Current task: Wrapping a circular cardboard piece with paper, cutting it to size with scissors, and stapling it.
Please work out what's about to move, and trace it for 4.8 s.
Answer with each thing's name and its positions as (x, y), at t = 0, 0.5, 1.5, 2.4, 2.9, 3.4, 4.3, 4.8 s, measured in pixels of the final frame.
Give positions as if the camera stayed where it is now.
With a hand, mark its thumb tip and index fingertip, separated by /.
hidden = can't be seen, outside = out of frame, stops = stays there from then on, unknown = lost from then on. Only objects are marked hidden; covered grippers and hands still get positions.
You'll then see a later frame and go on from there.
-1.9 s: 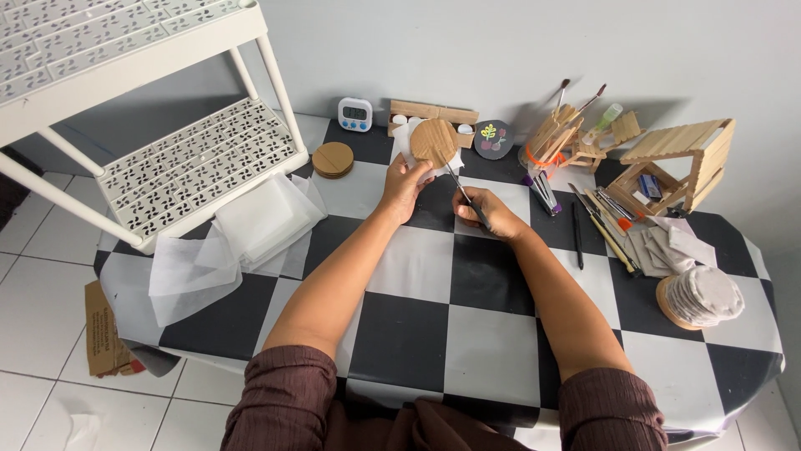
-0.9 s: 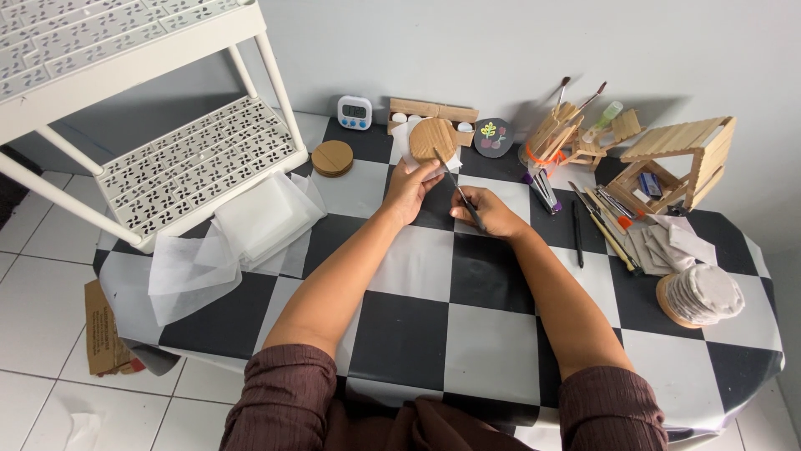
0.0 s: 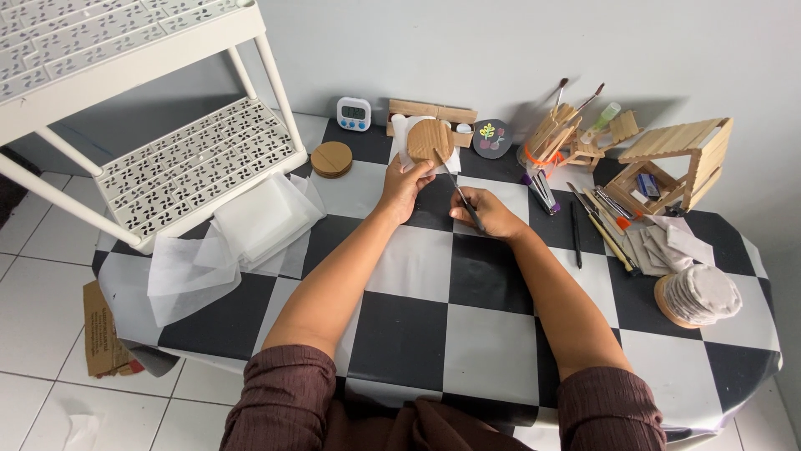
cardboard circle with white paper: (429, 143) (426, 145) (437, 158) (452, 162) (454, 172) (454, 186) (460, 200) (453, 191)
black-handled scissors: (462, 195) (460, 198) (590, 211) (597, 212) stops
left hand: (435, 162)/(420, 149) (425, 152)/(411, 141) (444, 167)/(423, 156) (460, 176)/(443, 158) (456, 181)/(446, 163) (461, 190)/(457, 172) (465, 205)/(462, 192) (464, 192)/(457, 183)
right hand: (447, 211)/(451, 210) (446, 212)/(450, 209) (588, 224)/(594, 202) (459, 169)/(456, 167) (456, 176)/(462, 172) (471, 167)/(468, 166) (469, 172)/(471, 169) (461, 178)/(463, 179)

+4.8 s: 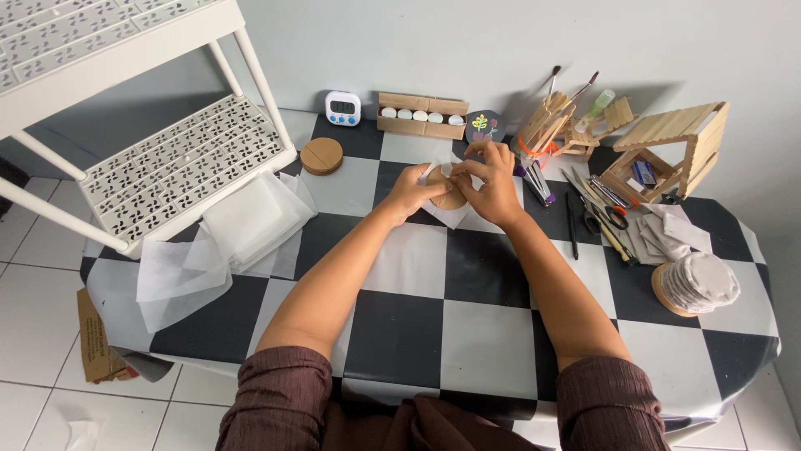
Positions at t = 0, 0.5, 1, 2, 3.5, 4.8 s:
small purple stapler: (538, 184) (538, 184) (538, 184) (538, 184) (538, 184) (503, 162)
left hand: (459, 190)/(451, 181) (457, 184)/(448, 178) (447, 166)/(447, 166) (458, 182)/(456, 179) (441, 166)/(435, 159) (450, 182)/(447, 168)
right hand: (454, 175)/(457, 177) (455, 174)/(452, 173) (458, 175)/(453, 175) (465, 167)/(467, 166) (491, 162)/(488, 156) (490, 179)/(493, 157)

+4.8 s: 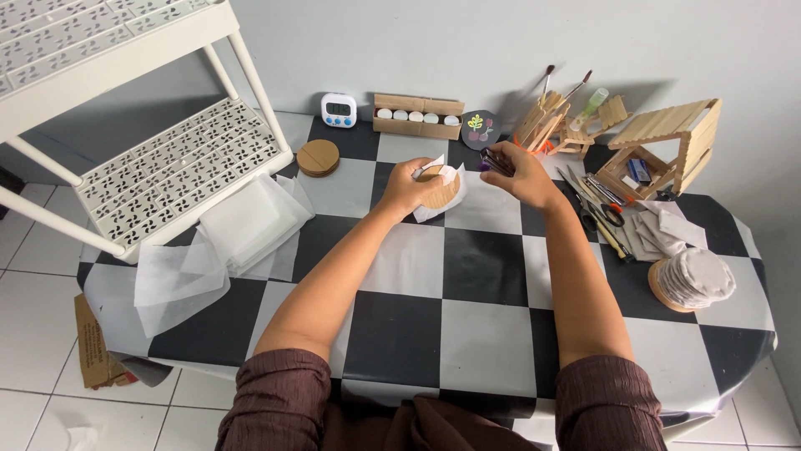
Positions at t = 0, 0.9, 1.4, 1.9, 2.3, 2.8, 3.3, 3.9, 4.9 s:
small purple stapler: (497, 162) (466, 184) (464, 187) (462, 189) (463, 181) (498, 158) (483, 165) (458, 184) (479, 163)
right hand: (486, 178)/(488, 156) (466, 196)/(462, 174) (465, 194)/(463, 179) (465, 194)/(463, 183) (464, 189)/(463, 171) (476, 167)/(473, 153) (466, 174)/(464, 166) (459, 181)/(451, 169) (464, 161)/(462, 156)

